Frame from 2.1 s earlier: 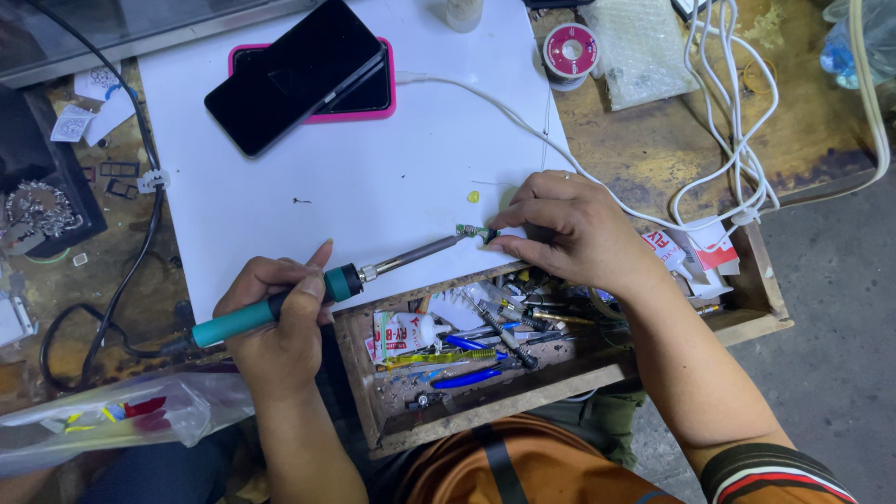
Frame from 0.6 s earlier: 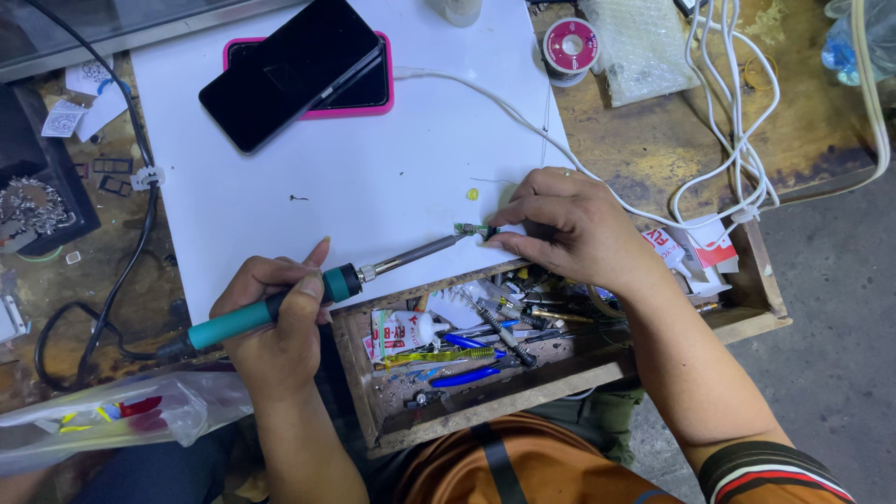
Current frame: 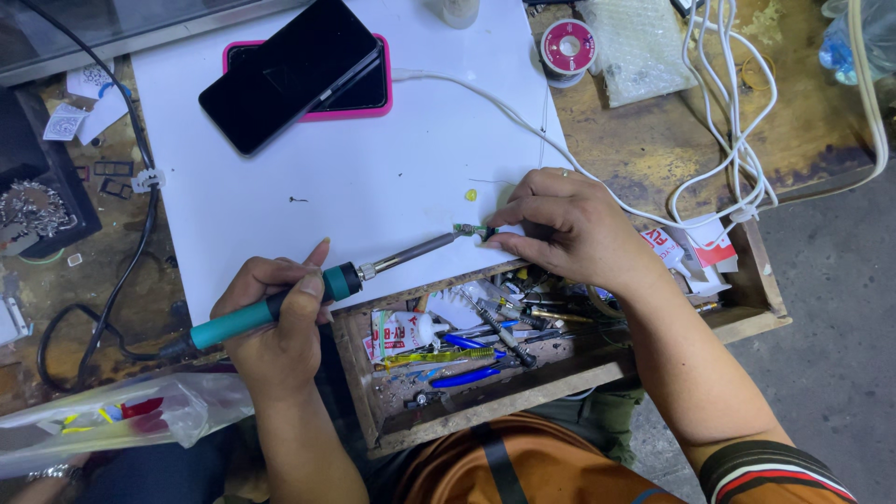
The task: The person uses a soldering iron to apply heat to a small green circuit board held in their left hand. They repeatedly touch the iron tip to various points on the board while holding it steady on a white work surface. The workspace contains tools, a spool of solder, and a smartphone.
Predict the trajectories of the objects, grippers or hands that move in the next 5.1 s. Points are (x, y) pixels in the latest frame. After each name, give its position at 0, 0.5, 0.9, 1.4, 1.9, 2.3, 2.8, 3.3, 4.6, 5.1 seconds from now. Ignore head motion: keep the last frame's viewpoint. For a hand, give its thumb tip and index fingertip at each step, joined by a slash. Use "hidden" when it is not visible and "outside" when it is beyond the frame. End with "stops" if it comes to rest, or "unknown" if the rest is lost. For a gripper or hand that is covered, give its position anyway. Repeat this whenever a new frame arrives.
teal-handled soldering iron: (336, 283) (336, 284) (336, 284) (337, 282) (335, 284) (333, 286) (336, 283) (331, 287) (311, 280) (309, 275)
left hand: (307, 273)/(305, 278) (307, 276)/(307, 281) (308, 274)/(308, 279) (308, 273)/(307, 278) (305, 276)/(303, 280) (304, 277)/(304, 282) (308, 274)/(305, 280) (300, 279)/(304, 282) (271, 277)/(276, 282) (238, 278)/(272, 277)
right hand: (499, 245)/(498, 223) (499, 245)/(500, 223) (499, 243)/(500, 225) (499, 245)/(500, 224) (499, 245)/(498, 224) (499, 244)/(498, 223) (500, 244)/(499, 223) (500, 245)/(499, 224) (517, 222)/(530, 217) outside

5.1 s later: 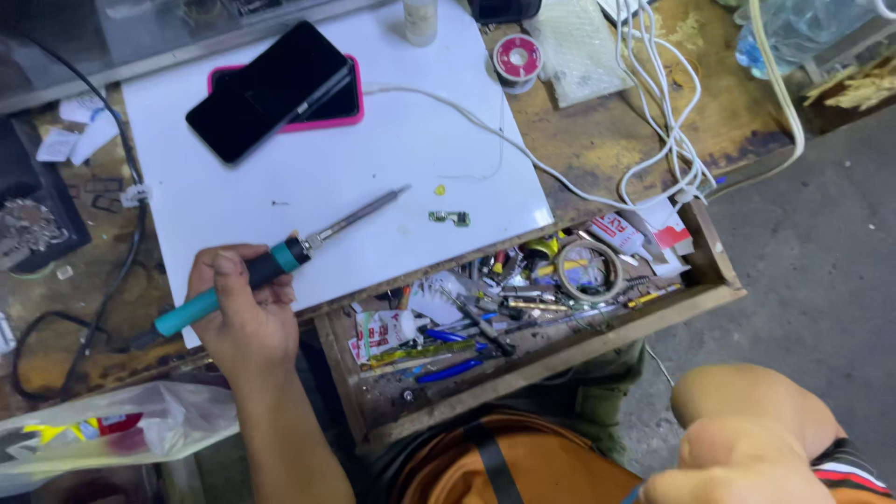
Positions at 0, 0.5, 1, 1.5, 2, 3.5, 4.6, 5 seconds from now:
teal-handled soldering iron: (286, 256) (268, 263) (277, 272) (299, 300) (303, 376) (304, 404) (310, 341) (307, 323)
small green circuit board: (449, 217) (449, 217) (449, 217) (449, 217) (437, 228) (436, 216) stops
left hand: (217, 255)/(250, 260) (261, 277)/(242, 269) (247, 280)/(248, 281) (257, 288)/(257, 301) (272, 366)/(275, 365) (274, 395)/(279, 403) (263, 340)/(264, 336) (272, 318)/(260, 323)
right hand: outside/(578, 483) outside (482, 202)/(484, 178) (466, 234)/(463, 194) (460, 244)/(453, 214) stops

